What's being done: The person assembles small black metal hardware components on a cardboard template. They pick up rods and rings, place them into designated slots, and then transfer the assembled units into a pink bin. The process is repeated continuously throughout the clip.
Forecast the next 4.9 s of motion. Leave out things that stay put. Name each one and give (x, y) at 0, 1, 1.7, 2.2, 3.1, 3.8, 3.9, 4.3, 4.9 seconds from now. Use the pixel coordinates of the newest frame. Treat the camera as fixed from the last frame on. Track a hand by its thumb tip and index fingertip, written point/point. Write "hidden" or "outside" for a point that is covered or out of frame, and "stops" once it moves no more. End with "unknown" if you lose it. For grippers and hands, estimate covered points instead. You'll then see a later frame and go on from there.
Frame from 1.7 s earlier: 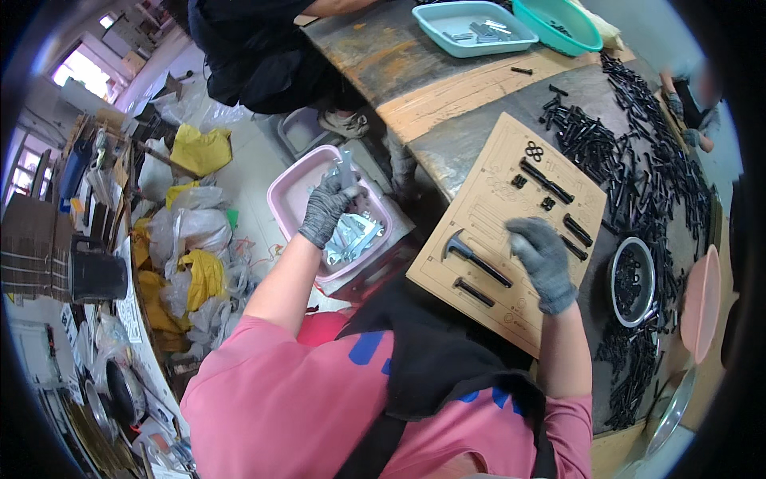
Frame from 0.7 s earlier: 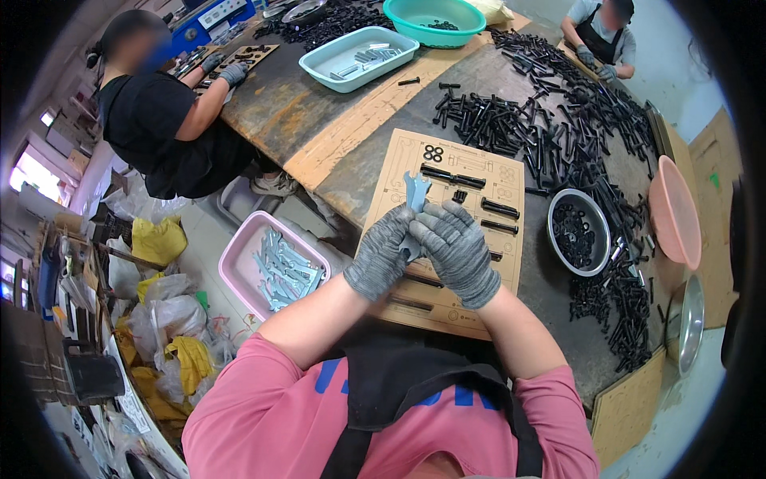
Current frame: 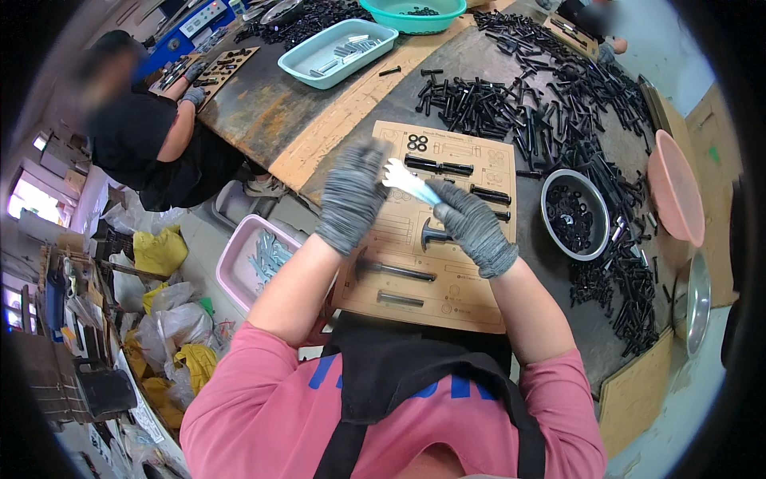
flat silver wrenches: (413, 186) (389, 144) (384, 154) (376, 150) (283, 118) (275, 99) stops
cardboard template filled with hardware: (429, 225) (429, 225) (430, 223) (421, 221) (298, 175) (277, 147) (277, 147) (283, 144) (283, 144)
left hand: (387, 180)/(386, 151) (387, 157)/(378, 151) (352, 185)/(346, 180) (326, 265)/(327, 259) (267, 236)/(271, 226) (229, 200)/(234, 197) (224, 201)/(224, 195) (326, 181)/(315, 159) (469, 224)/(469, 195)
right hand: (433, 210)/(426, 188) (509, 265)/(511, 247) (503, 265)/(503, 241) (493, 270)/(491, 245) (344, 222)/(344, 198) (472, 240)/(473, 216) (489, 246)/(493, 220) (519, 254)/(517, 238) (621, 248)/(626, 239)

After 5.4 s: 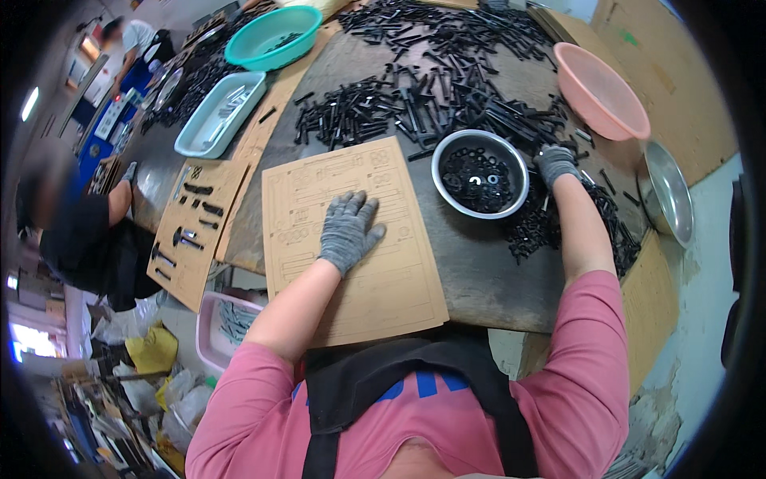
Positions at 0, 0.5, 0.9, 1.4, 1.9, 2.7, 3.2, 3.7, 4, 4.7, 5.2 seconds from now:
silver metal sleeve: hidden (556, 139) (356, 239) stops
pair of black bolts: hidden hidden hidden hidden hidden hidden hidden hidden hidden (444, 206) (406, 169)
left hand: (381, 227)/(371, 200) (364, 212)/(373, 199) (356, 208)/(368, 196) (355, 209)/(369, 198) (353, 206)/(364, 199) (345, 220)/(357, 211) (345, 207)/(358, 198) (338, 213)/(349, 204) (339, 215)/(349, 207) (418, 225)/(420, 199) (371, 183)/(373, 183)
right hand: (539, 154)/(544, 153) (550, 142)/(555, 135) (365, 242)/(368, 231) (403, 261)/(398, 248) (486, 395)/(486, 395) (464, 387)/(463, 388) (521, 351)/(520, 346) (591, 256)/(601, 230) (591, 246)/(594, 230) (443, 194)/(436, 178) (389, 172)/(387, 174)

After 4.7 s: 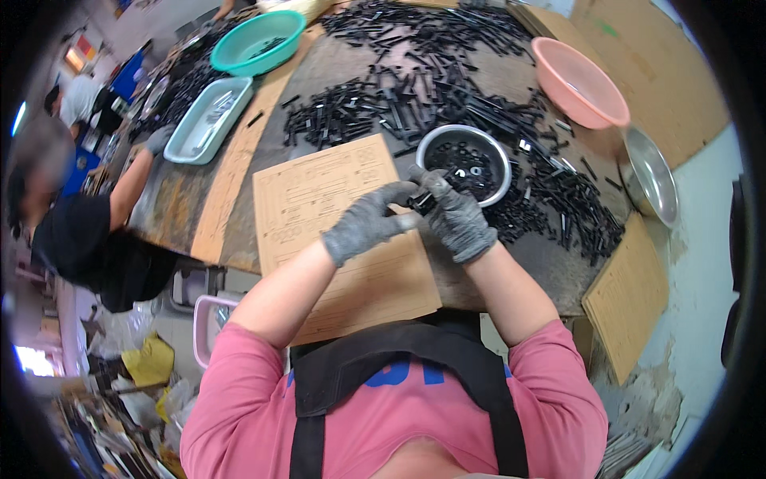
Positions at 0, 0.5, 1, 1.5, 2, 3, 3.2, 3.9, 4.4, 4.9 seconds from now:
pair of black bolts: (431, 198) (392, 165) (365, 198) (358, 199) (377, 173) (374, 192) (371, 191) stops
black bolt: hidden (361, 165) (351, 180) (338, 177) (351, 195) hidden hidden (296, 241) (330, 321) (332, 320)
left hand: (407, 217)/(407, 193) (359, 180)/(361, 180) (346, 188)/(345, 183) (337, 178)/(332, 172) (355, 191)/(354, 169) (366, 203)/(368, 186) (366, 205)/(362, 189) (288, 257)/(284, 248) (321, 331)/(320, 318) (307, 322)/(299, 304)
right hand: (430, 185)/(422, 171) (376, 169)/(374, 171) (386, 212)/(386, 202) (374, 208)/(366, 196) (365, 187)/(363, 170) (404, 205)/(403, 195) (409, 211)/(407, 200) (391, 210)/(390, 208) (366, 247)/(364, 232) (387, 247)/(383, 237)

